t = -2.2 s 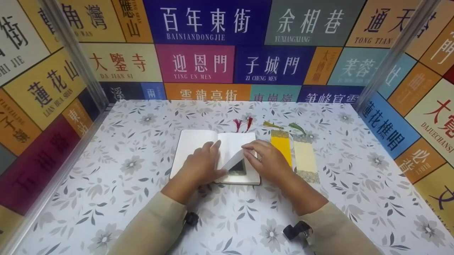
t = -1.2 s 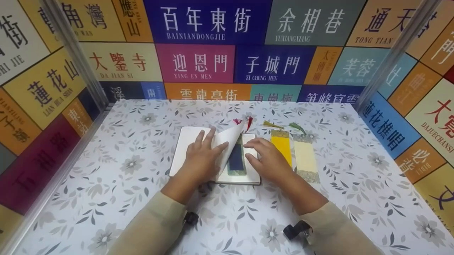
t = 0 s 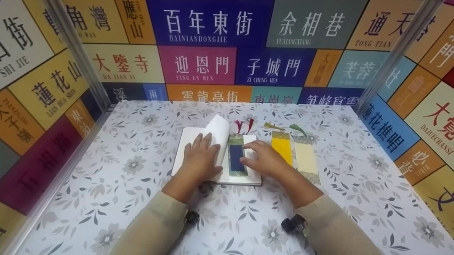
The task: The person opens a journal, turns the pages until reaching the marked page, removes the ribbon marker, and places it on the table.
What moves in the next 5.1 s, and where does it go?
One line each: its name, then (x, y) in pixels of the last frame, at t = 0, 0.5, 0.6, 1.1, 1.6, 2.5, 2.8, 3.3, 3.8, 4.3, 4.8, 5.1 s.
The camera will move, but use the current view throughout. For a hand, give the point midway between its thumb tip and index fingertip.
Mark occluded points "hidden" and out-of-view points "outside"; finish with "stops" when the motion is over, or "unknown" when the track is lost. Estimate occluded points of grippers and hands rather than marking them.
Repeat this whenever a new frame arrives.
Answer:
blue bookmark with pink tassel: (237, 156) (236, 156) (235, 156) (235, 156) (240, 156) (251, 152) (252, 152) (274, 145) (307, 139) (330, 143) (326, 157) (327, 161)
right hand: (246, 150) (238, 151) (237, 150) (232, 150) (237, 152) (257, 143) (263, 140) (286, 132) (321, 130) (345, 136) (341, 148) (341, 152)

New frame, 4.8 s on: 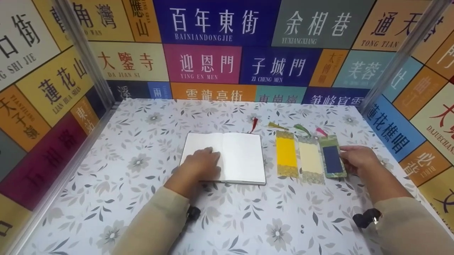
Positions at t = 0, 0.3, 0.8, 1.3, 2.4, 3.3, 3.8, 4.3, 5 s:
right hand: (345, 148) (346, 152) (340, 147) (318, 143) (266, 147) (252, 169) (254, 174) (258, 171) (258, 164)

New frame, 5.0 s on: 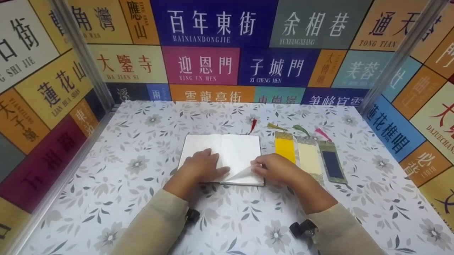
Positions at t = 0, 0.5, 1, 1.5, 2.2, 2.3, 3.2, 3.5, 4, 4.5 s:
left hand: (227, 158) (231, 162) (229, 165) (229, 163) (231, 153) (231, 151) (232, 150) (233, 155) stops
right hand: (257, 165) (257, 165) (258, 160) (257, 160) (256, 146) (256, 147) (254, 158) (255, 159) (254, 161) (253, 166)

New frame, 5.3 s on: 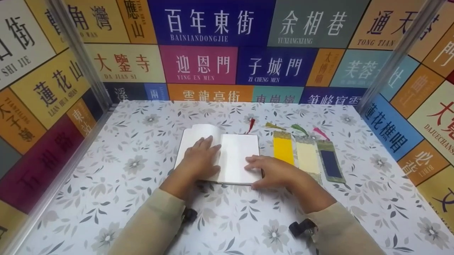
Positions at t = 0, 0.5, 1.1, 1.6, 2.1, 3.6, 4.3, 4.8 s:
left hand: (224, 152) (222, 153) (220, 157) (219, 159) (225, 163) (227, 167) (226, 150) (227, 146)
right hand: (253, 174) (254, 175) (257, 174) (258, 173) (254, 168) (252, 152) stops

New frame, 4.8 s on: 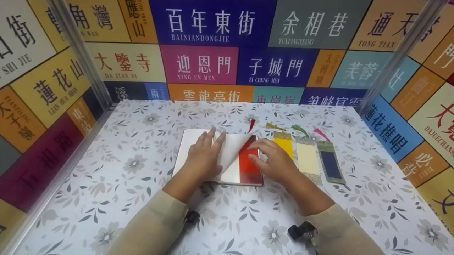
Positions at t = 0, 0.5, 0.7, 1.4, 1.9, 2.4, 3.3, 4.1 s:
left hand: (227, 146) (226, 149) (225, 152) (226, 152) (224, 150) (222, 154) (222, 157) unknown

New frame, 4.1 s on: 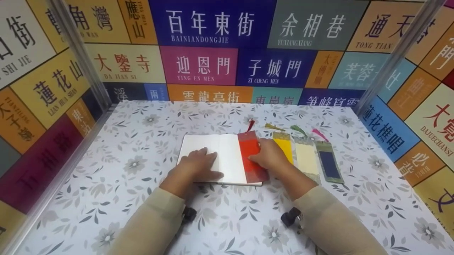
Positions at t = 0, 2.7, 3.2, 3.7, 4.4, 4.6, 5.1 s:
red bookmark with red tassel: (251, 157) hidden (355, 164) stops

